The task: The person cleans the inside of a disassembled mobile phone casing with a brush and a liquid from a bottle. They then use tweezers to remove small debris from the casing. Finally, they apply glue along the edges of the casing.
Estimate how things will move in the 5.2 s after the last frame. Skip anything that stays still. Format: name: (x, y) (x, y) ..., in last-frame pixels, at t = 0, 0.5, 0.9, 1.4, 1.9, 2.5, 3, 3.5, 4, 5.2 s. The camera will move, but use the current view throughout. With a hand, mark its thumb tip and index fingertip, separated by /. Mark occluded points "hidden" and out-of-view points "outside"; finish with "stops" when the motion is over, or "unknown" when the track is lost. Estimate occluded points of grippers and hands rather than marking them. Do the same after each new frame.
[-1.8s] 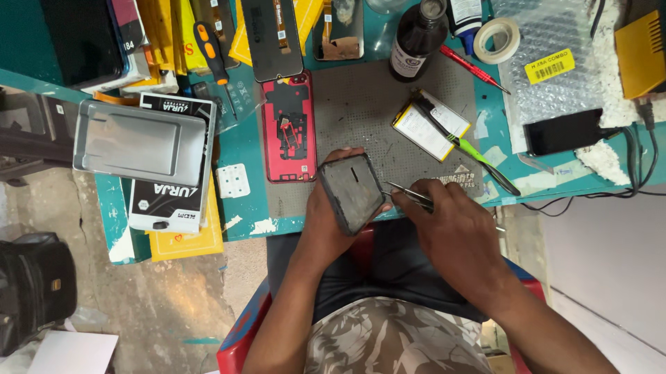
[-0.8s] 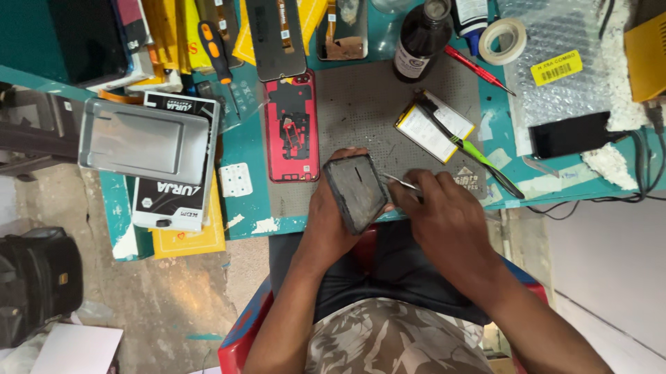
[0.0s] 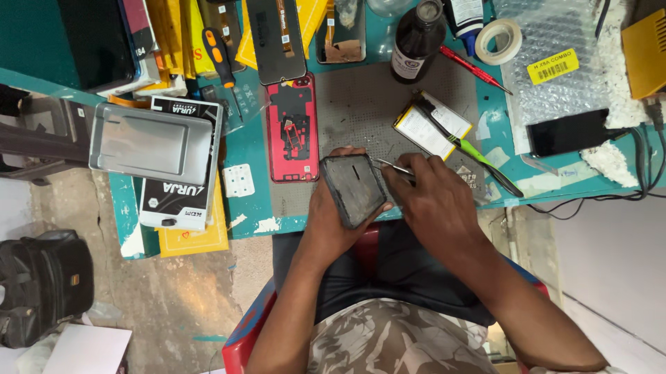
grey phone frame with black rim: (353, 190) (351, 192) (352, 192) (350, 197) (350, 201) (345, 210) (360, 236) (365, 238) (366, 236) (364, 230)
thin metal scraping tool: (404, 171) (402, 173) (415, 198) (429, 205) (428, 205) (427, 203) (424, 203) (419, 203) stops
left hand: (392, 207)/(356, 153) (390, 207)/(359, 155) (389, 206)/(355, 155) (392, 209)/(355, 157) (393, 209)/(358, 160) (393, 210)/(349, 166) (391, 219)/(363, 209) (370, 219)/(368, 212) (378, 218)/(365, 212) (388, 219)/(369, 200)
right hand: (406, 195)/(388, 169) (402, 193)/(384, 168) (418, 219)/(394, 194) (421, 223)/(405, 202) (420, 223)/(404, 200) (423, 223)/(409, 201) (419, 225)/(404, 203) (420, 226)/(403, 204) (420, 228)/(403, 206) (421, 224)/(405, 200)

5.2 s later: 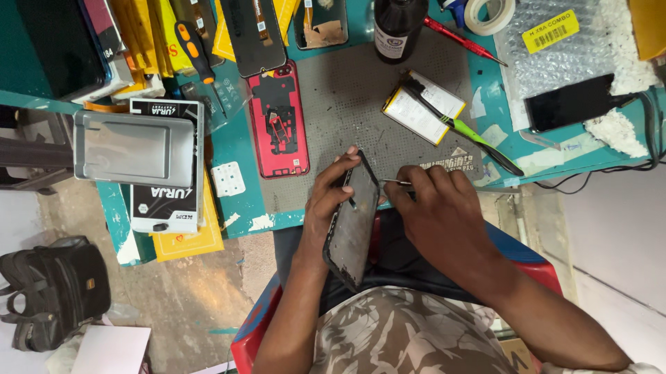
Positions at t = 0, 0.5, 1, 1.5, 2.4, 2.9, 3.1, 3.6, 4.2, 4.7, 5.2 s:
grey phone frame with black rim: (352, 219) (351, 221) (344, 222) (342, 218) (287, 235) (268, 282) (270, 298) (292, 318) (263, 312) (288, 315) (323, 332)
thin metal scraping tool: (406, 184) (407, 183) (424, 166) (512, 239) (458, 189) (441, 207) (437, 209) (416, 233) (432, 218) (419, 199) (396, 195)
left hand: (378, 206)/(353, 189) (376, 205)/(351, 191) (379, 205)/(346, 191) (372, 208)/(339, 185) (370, 242)/(324, 178) (369, 291)/(319, 205) (376, 288)/(297, 233) (363, 287)/(284, 283) (341, 352)/(307, 245) (384, 315)/(288, 255) (391, 318)/(330, 280)
right hand: (411, 209)/(394, 185) (409, 208)/(391, 187) (416, 185)/(397, 165) (439, 198)/(400, 158) (431, 206)/(438, 197) (416, 225)/(426, 217) (409, 232)/(414, 223) (386, 254)/(386, 242) (392, 242)/(419, 243) (402, 219)/(393, 207) (377, 232)/(380, 217)

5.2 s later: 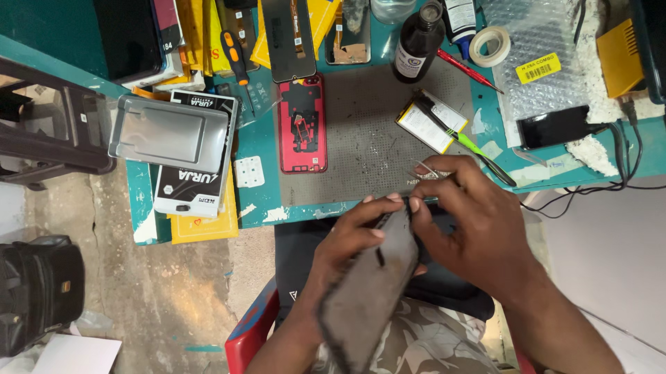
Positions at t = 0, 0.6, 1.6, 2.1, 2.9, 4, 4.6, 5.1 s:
grey phone frame with black rim: (368, 288) (347, 285) (364, 204) (361, 214) (366, 209) (361, 211) stops
thin metal scraping tool: (433, 175) (451, 187) (417, 169) (421, 159) stops
left hand: (426, 283)/(385, 232) (426, 313)/(365, 231) (406, 215)/(377, 167) (406, 216)/(390, 189) (412, 215)/(384, 173) (406, 219)/(388, 182) (407, 217)/(385, 179) (408, 221)/(387, 175)
right hand: (413, 208)/(417, 194) (463, 190)/(468, 206) (419, 181)/(416, 168) (413, 178)/(409, 167) (411, 182)/(403, 166) (405, 180)/(395, 163) (408, 185)/(399, 167) (402, 181)/(394, 162)

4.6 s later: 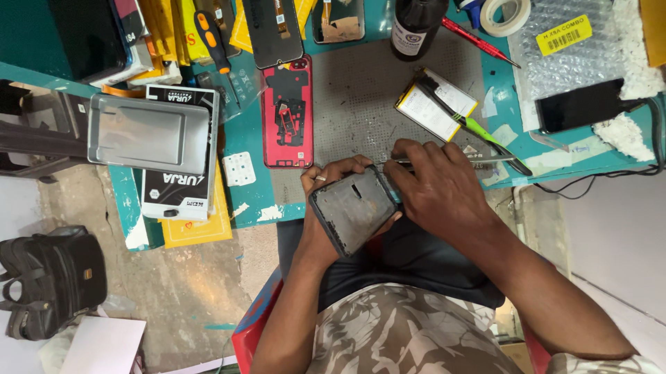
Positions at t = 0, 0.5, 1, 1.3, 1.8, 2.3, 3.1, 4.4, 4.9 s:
grey phone frame with black rim: (354, 210) (350, 212) (348, 213) (347, 213) (349, 213) (351, 210) (333, 223) (298, 305) (339, 312)
thin metal scraping tool: (416, 161) (414, 160) (411, 161) (410, 161) (409, 162) (405, 160) (430, 152) (391, 194) (391, 194)
left hand: (399, 217)/(375, 177) (401, 221)/(377, 173) (398, 220)/(376, 177) (398, 220)/(376, 177) (396, 221)/(373, 175) (398, 221)/(375, 177) (397, 233)/(346, 176) (394, 302)/(313, 249) (404, 282)/(349, 270)
right hand: (401, 183)/(390, 164) (395, 178)/(385, 159) (391, 183)/(384, 161) (392, 182)/(383, 160) (395, 178)/(384, 160) (397, 181)/(386, 160) (416, 172)/(412, 159) (394, 218)/(391, 211) (398, 223)/(398, 219)

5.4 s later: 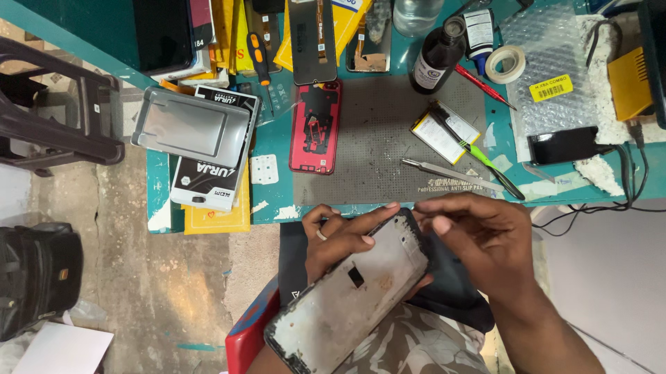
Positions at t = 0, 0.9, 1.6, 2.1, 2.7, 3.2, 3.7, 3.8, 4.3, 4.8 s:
grey phone frame with black rim: (349, 293) (354, 230) (457, 196) (423, 198) (336, 248) (391, 178) (395, 163) (394, 164) (379, 157) (391, 152)
thin metal scraping tool: (450, 175) (450, 175) (450, 175) (450, 175) (440, 170) (490, 127) stops
green and black toothbrush: (477, 152) (477, 152) (477, 152) (477, 152) (477, 152) (477, 152) (501, 127) (496, 124) (488, 141) (488, 141)
white phone battery with yellow edges: (445, 133) (445, 133) (445, 133) (445, 133) (445, 133) (445, 133) (461, 120) (443, 127) stops
left hand: (424, 285)/(369, 245) (419, 292)/(380, 200) (425, 252)/(392, 151) (397, 243)/(361, 157) (325, 279)/(306, 228) (390, 205)/(354, 155) (415, 220)/(375, 156) (404, 215)/(364, 154) (328, 201)/(325, 198) (359, 187)/(358, 183)
right hand: (434, 223)/(429, 209) (452, 207)/(450, 203) (496, 255)/(520, 235) (492, 252)/(484, 239) (458, 171)/(456, 167) (498, 143)/(510, 141) (474, 160)/(474, 149) (478, 157)/(482, 147) (390, 199)/(415, 164) (551, 208)/(525, 193)

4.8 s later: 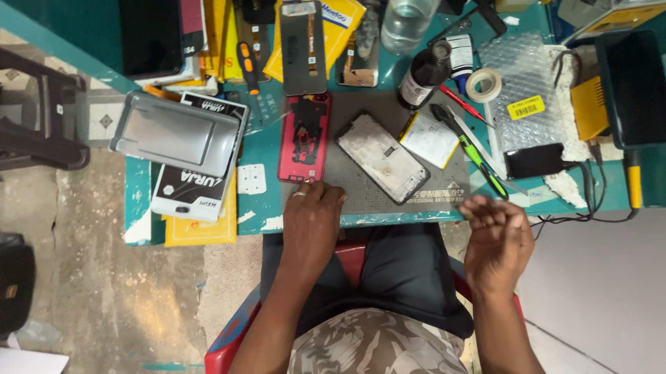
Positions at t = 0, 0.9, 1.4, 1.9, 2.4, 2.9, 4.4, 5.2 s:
glue tube with blue cap: (461, 58) (461, 58) (458, 54) (547, 71) (355, 263) (375, 278) (381, 263) (380, 270)
left hand: (342, 200)/(340, 196) (310, 174)/(298, 182) (339, 283)/(329, 278) (354, 278)/(350, 253) (362, 258)/(357, 235) (363, 266)/(361, 234) (381, 276)/(384, 270) (383, 277)/(383, 269)
right hand: (518, 219)/(495, 205) (507, 173)/(518, 169) (449, 75)/(470, 26) (525, 99)/(588, 50) (370, 289)/(373, 258) (386, 280)/(380, 261) (388, 294)/(392, 274) (390, 283)/(383, 254)

